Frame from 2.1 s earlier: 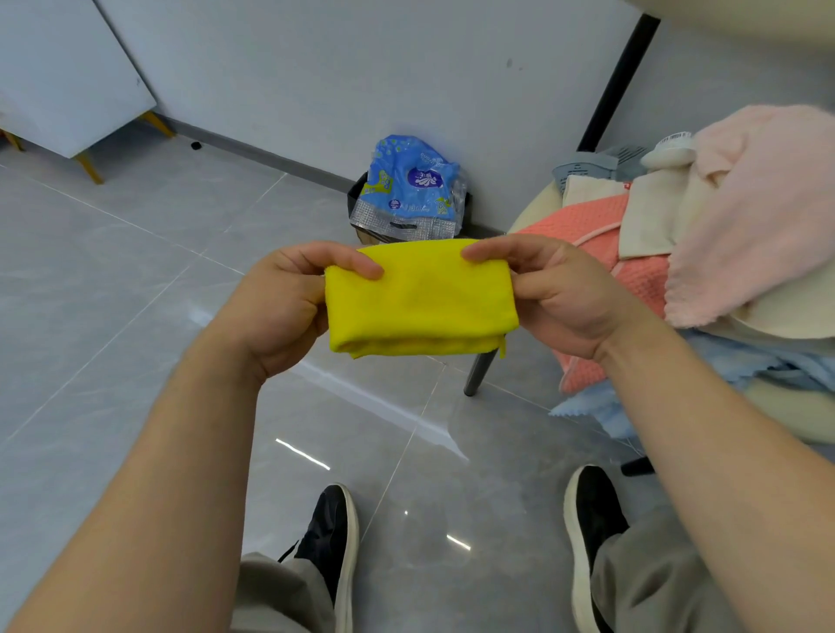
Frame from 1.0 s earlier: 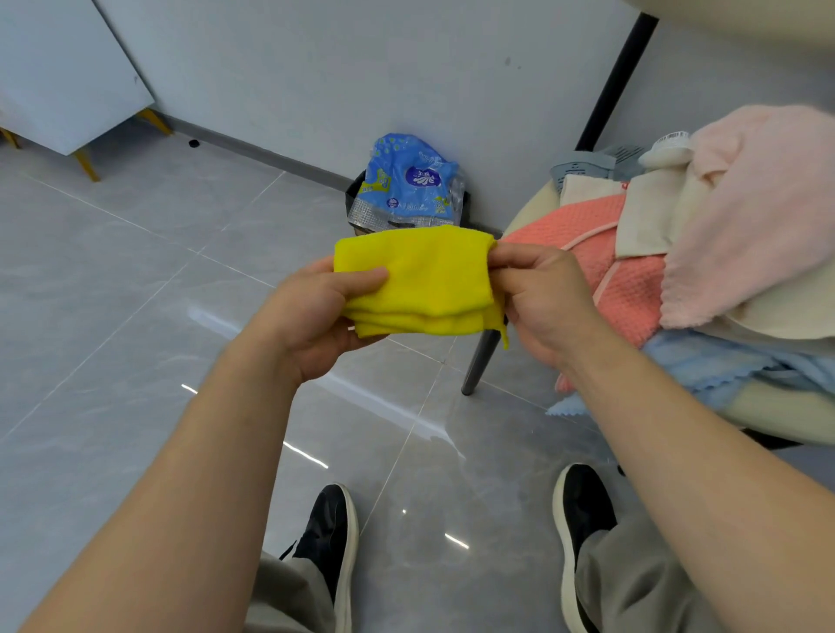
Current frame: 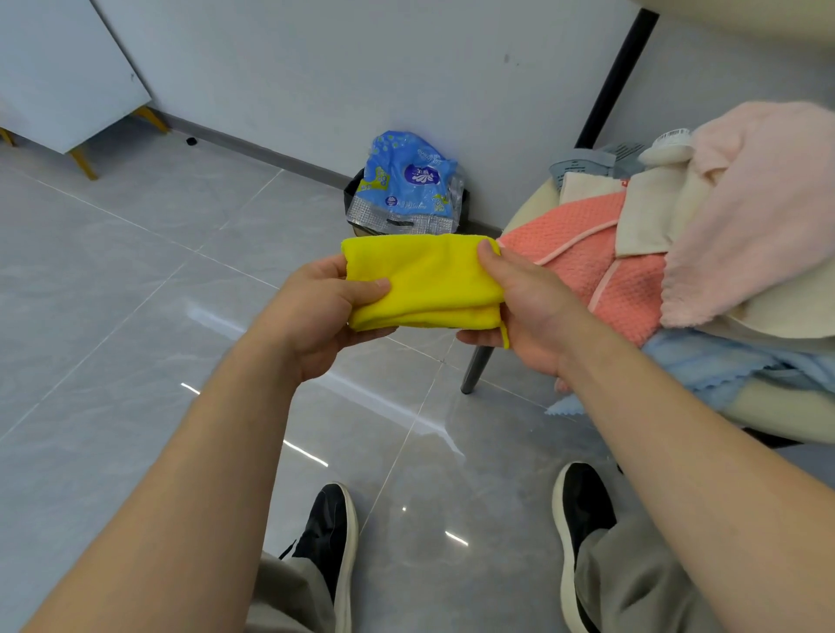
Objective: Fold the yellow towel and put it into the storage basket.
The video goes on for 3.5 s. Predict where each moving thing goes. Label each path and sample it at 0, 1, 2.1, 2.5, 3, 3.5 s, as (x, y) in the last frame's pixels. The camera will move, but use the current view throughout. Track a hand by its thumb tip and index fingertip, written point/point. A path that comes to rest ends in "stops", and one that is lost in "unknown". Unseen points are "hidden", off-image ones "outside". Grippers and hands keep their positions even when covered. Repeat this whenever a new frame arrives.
yellow towel: (424, 281) (365, 372) outside outside outside outside
left hand: (387, 284)/(389, 263) (332, 364)/(312, 350) unknown
right hand: (474, 244)/(460, 250) (394, 373)/(397, 357) outside outside outside outside

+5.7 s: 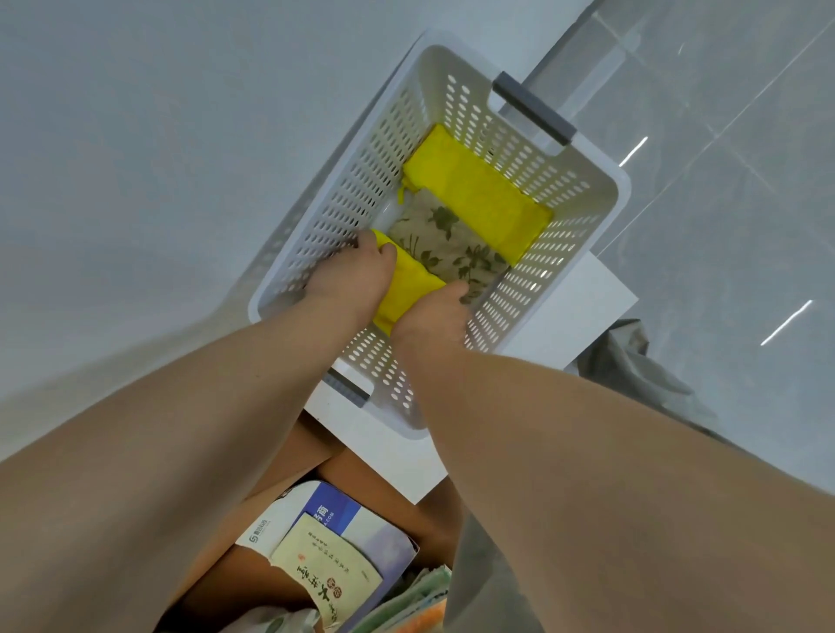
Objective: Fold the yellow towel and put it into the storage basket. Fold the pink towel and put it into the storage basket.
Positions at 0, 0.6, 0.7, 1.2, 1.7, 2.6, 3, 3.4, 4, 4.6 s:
yellow towel: (403, 283) (405, 283) (406, 284) (365, 253) (365, 253) hidden hidden hidden hidden hidden
left hand: (353, 274)/(369, 249) (359, 274)/(365, 265) (348, 287)/(353, 277) (506, 333)/(515, 337) unknown
right hand: (422, 315)/(448, 292) (408, 358)/(408, 330) (414, 384)/(413, 359) outside/(744, 279) unknown

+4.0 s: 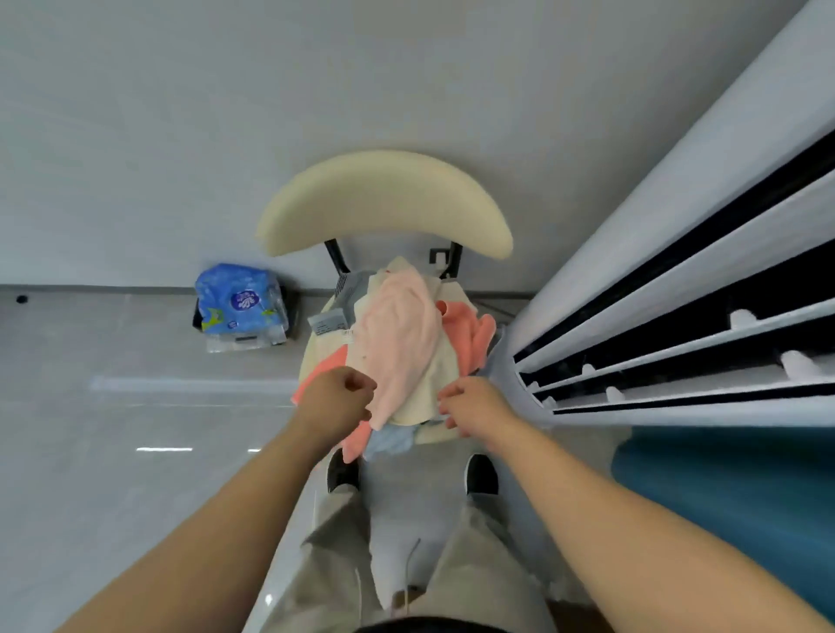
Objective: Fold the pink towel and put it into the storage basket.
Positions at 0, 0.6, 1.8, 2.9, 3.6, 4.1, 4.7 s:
light pink towel: (398, 338) (388, 345) (278, 499) (246, 504) (240, 474) (258, 462) (253, 476)
left hand: (362, 394)/(372, 391) (394, 417)/(381, 396) (231, 580)/(236, 572) (177, 518)/(193, 534) (161, 507)/(189, 496) (191, 505)/(193, 502) (161, 524)/(165, 526)
right hand: (446, 404)/(437, 402) (414, 344)/(413, 350) (257, 526)/(256, 522) (242, 484)/(237, 471) (235, 469)/(236, 479) (260, 426)/(264, 442) (250, 433)/(264, 443)

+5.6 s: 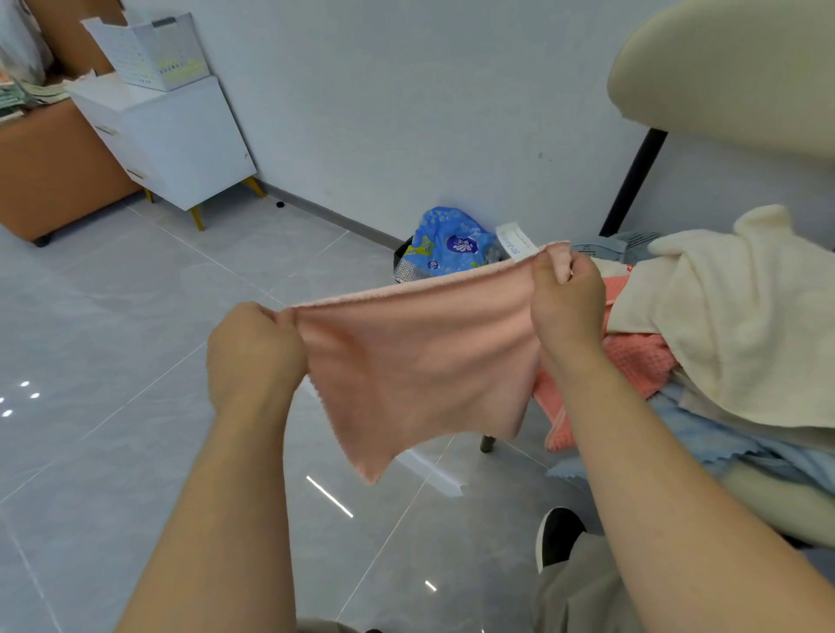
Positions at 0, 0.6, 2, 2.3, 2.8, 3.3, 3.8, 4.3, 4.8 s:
light pink towel: (417, 363) (404, 377) (404, 389) (386, 396) (384, 375) (370, 364) (383, 348) (382, 363) (393, 400)
left hand: (279, 310)/(280, 329) (280, 279)/(297, 312) (397, 293)/(397, 290) (379, 288)/(385, 290) (360, 295)/(373, 290) (317, 287)/(332, 281) (287, 289)/(301, 284) (311, 288)/(319, 288) (402, 329)/(383, 308)
right hand: (546, 252)/(550, 272) (496, 283)/(479, 294) (414, 305)/(389, 285) (409, 309)/(387, 289) (405, 331)/(411, 319) (413, 378)/(413, 372) (442, 278)/(444, 278) (455, 297)/(456, 307) (394, 317)/(389, 293)

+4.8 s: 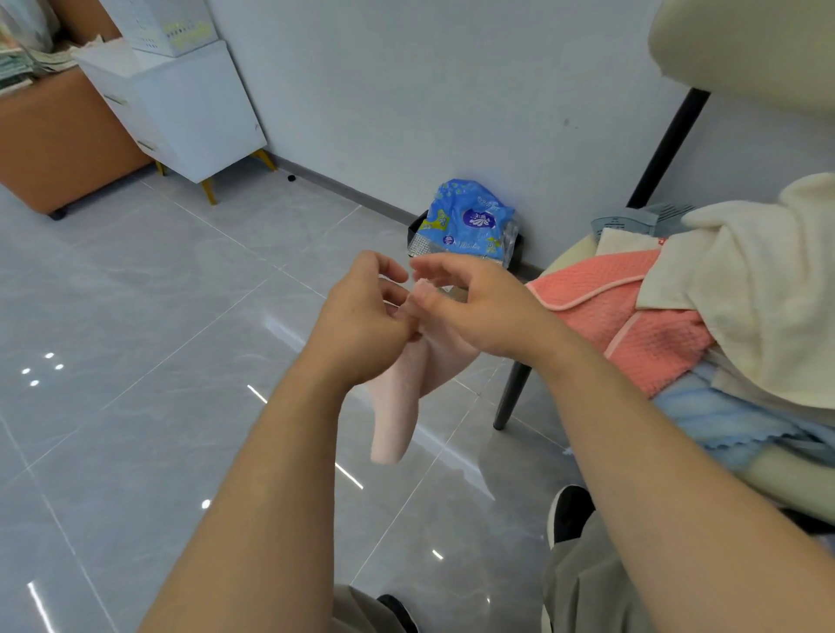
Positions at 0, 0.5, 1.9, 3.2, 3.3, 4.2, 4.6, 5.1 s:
light pink towel: (412, 375) (460, 320) (457, 319) (467, 325) (466, 326) (448, 324) (396, 358) (381, 351)
left hand: (423, 301)/(403, 279) (442, 318)/(430, 275) (408, 323)/(391, 282) (406, 326)/(415, 315) (407, 321)/(416, 315) (366, 288)/(368, 288) (231, 346)/(234, 328) (211, 375)/(213, 377)
right hand: (415, 289)/(409, 263) (487, 220)/(480, 222) (461, 278)/(471, 301) (476, 277)/(494, 301) (475, 277)/(491, 301) (461, 276)/(474, 300) (501, 257)/(485, 257) (493, 263)/(492, 269)

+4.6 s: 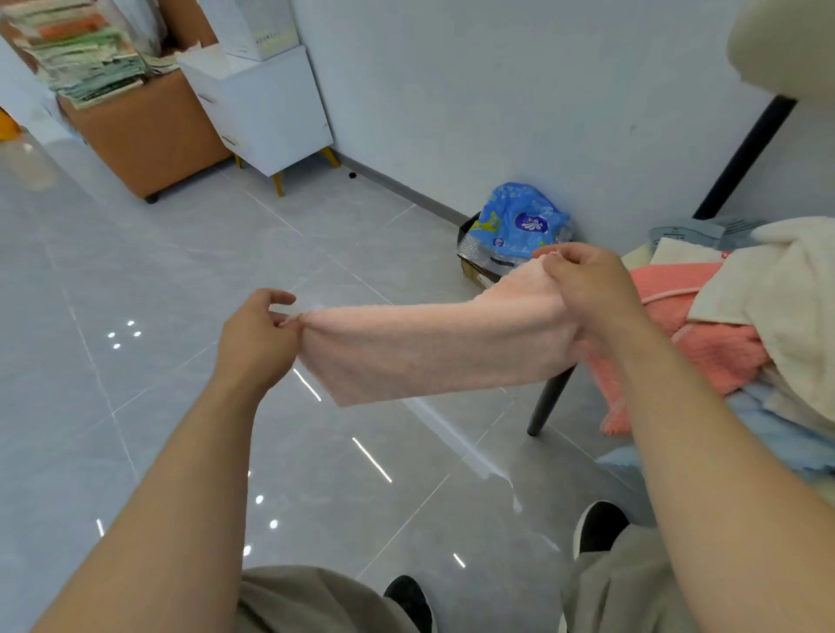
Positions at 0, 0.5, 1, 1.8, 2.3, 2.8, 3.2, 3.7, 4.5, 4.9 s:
light pink towel: (437, 345) (424, 336) (394, 359) (451, 301) (431, 325) (411, 319) (409, 324) (425, 342) (409, 390) (424, 401)
left hand: (292, 318)/(296, 303) (273, 342)/(275, 344) (250, 383)/(244, 388) (313, 281)/(315, 284) (288, 292)/(286, 287) (280, 310)/(295, 319) (269, 301)/(274, 322) (329, 323)/(331, 345) (404, 332)/(413, 348) (404, 319)/(427, 333)
right hand: (548, 257)/(532, 256) (539, 262)/(538, 268) (532, 272)/(525, 269) (610, 229)/(607, 227) (587, 242)/(589, 243) (549, 266)/(547, 273) (563, 243)/(564, 244) (528, 293)/(522, 302) (424, 355)/(409, 349) (418, 343)/(422, 338)

